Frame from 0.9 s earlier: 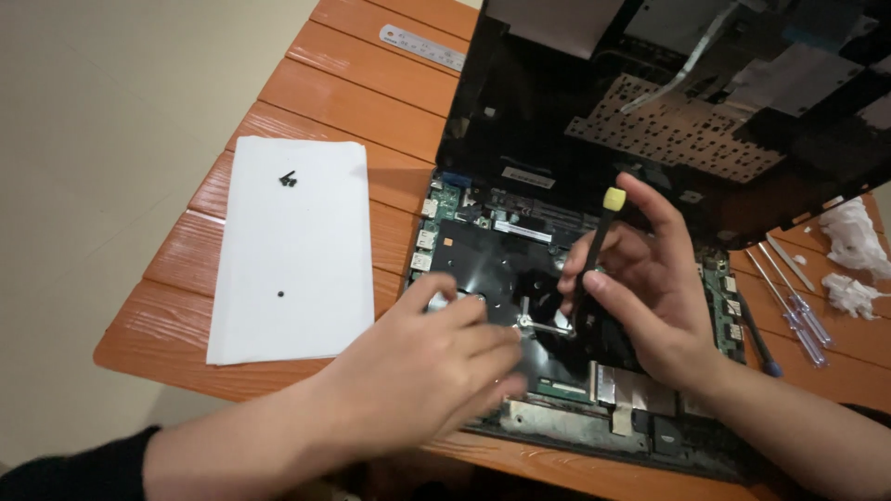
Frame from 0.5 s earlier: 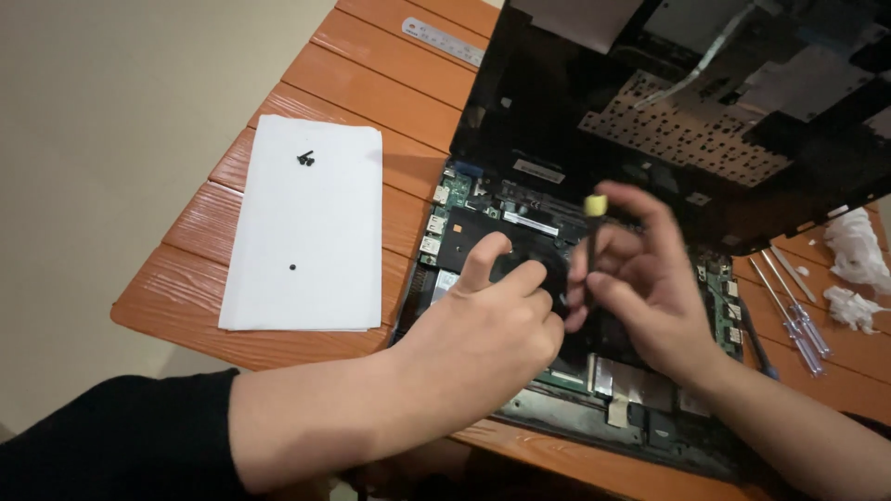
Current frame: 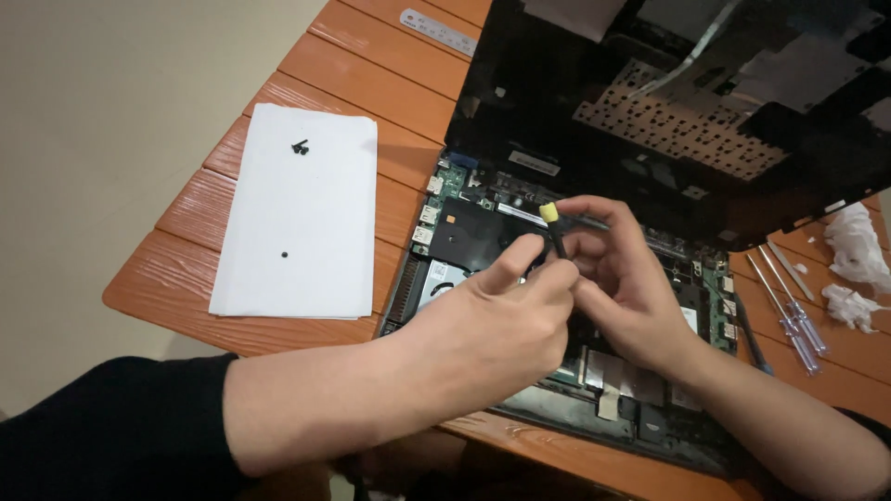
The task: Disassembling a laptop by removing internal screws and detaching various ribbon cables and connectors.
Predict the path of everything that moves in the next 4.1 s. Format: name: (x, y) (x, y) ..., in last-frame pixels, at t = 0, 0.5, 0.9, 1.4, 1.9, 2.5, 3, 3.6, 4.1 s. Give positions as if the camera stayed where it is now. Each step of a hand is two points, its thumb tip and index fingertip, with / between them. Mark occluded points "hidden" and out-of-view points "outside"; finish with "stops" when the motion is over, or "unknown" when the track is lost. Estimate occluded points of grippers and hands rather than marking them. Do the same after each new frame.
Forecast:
black screwdriver with yellow cap: (558, 245) (556, 252) (558, 254) (563, 250) (559, 249) (617, 227) (617, 259) (567, 308) (560, 329)
left hand: (528, 310)/(528, 324) (445, 262)/(464, 280) (297, 202)/(272, 244) (276, 217)/(262, 258) (442, 414)/(471, 308) (467, 438)/(505, 341) (484, 450)/(518, 321) (490, 437)/(465, 317) (483, 424)/(474, 347)
right hand: (563, 272)/(558, 214) (561, 277)/(555, 213) (565, 284)/(558, 218) (569, 281)/(563, 211) (563, 284)/(561, 209) (613, 248)/(618, 188) (597, 306)/(629, 295) (535, 365)/(553, 306) (529, 356)/(569, 329)

